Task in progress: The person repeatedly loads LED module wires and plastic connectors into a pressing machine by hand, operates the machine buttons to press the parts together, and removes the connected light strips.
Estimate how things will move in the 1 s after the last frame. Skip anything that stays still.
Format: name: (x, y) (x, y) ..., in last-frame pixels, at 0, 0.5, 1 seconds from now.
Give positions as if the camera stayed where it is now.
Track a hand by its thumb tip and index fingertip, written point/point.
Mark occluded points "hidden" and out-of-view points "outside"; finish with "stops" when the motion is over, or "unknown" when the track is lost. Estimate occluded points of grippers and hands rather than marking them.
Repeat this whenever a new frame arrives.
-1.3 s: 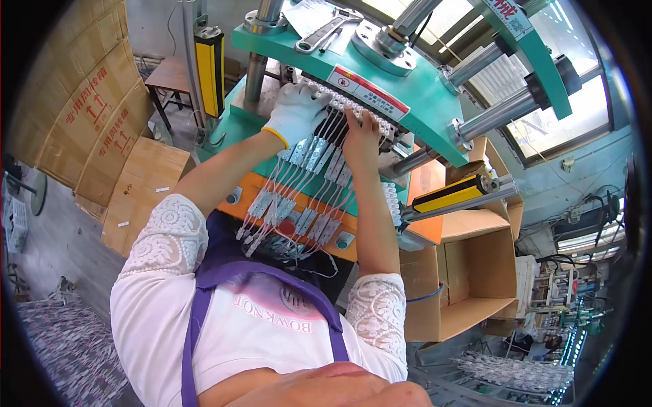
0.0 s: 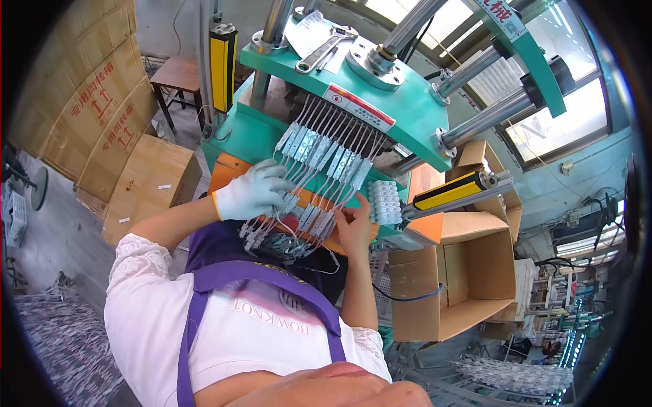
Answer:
left hand: (272, 209)/(275, 207) (260, 141)/(270, 137) (312, 136)/(327, 135)
right hand: (339, 212)/(357, 197) (374, 181)/(368, 187) (381, 155)/(378, 148)

